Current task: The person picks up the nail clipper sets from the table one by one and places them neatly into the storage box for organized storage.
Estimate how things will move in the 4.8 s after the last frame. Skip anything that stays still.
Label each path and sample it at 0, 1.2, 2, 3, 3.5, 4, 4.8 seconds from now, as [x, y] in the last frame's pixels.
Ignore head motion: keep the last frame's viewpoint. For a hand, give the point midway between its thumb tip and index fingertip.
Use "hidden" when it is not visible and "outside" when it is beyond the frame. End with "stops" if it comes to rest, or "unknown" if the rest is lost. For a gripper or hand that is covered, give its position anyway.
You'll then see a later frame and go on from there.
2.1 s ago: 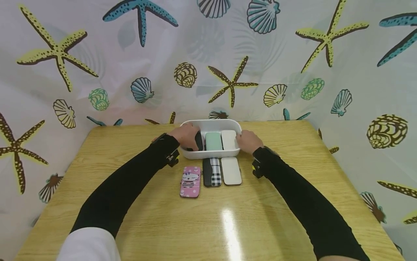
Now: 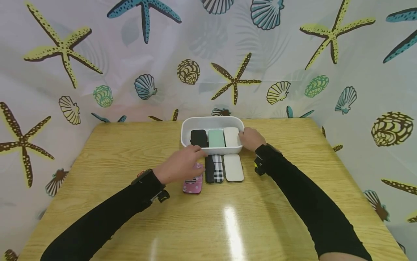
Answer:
pink cartoon nail clipper case: [193, 180] [196, 175] [214, 140] [231, 135] [235, 136] stops
left hand: [207, 161] [204, 174] [219, 140] [231, 137] [236, 138] [239, 137] [239, 135]

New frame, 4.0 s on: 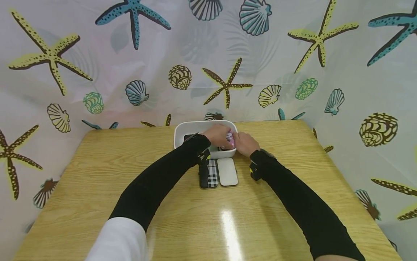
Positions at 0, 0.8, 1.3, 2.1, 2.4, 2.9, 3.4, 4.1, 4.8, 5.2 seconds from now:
black and white plaid nail clipper case: [208, 174] [208, 174] [208, 174] [210, 173] [210, 174] [212, 178] [211, 179] [210, 144] stops
left hand: [232, 140] [232, 138] [227, 145] [214, 172] [214, 172] [214, 176] [213, 177] [213, 143] [213, 139] [216, 140]

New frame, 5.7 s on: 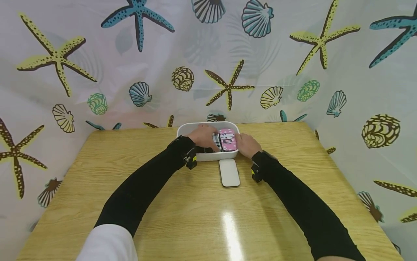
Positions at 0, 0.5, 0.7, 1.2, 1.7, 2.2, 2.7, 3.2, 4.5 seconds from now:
white metal-rimmed nail clipper case: [229, 173] [229, 173] [229, 173] [229, 173] [229, 173] [233, 174] [233, 181] [225, 170] [196, 142]
left hand: [220, 141] [221, 142] [221, 141] [222, 139] [235, 170] [236, 175] [235, 180] [229, 168] [200, 141]

